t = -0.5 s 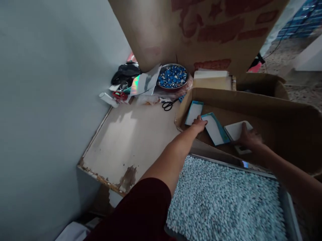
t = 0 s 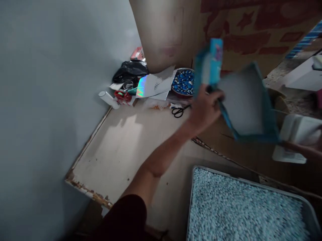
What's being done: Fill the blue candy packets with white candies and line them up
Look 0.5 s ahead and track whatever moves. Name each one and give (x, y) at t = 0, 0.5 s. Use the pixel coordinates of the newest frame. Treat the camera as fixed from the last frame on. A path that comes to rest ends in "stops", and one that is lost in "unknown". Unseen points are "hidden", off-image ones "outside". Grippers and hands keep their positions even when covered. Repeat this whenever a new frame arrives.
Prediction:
small white plastic trays: (209, 147) (152, 141)

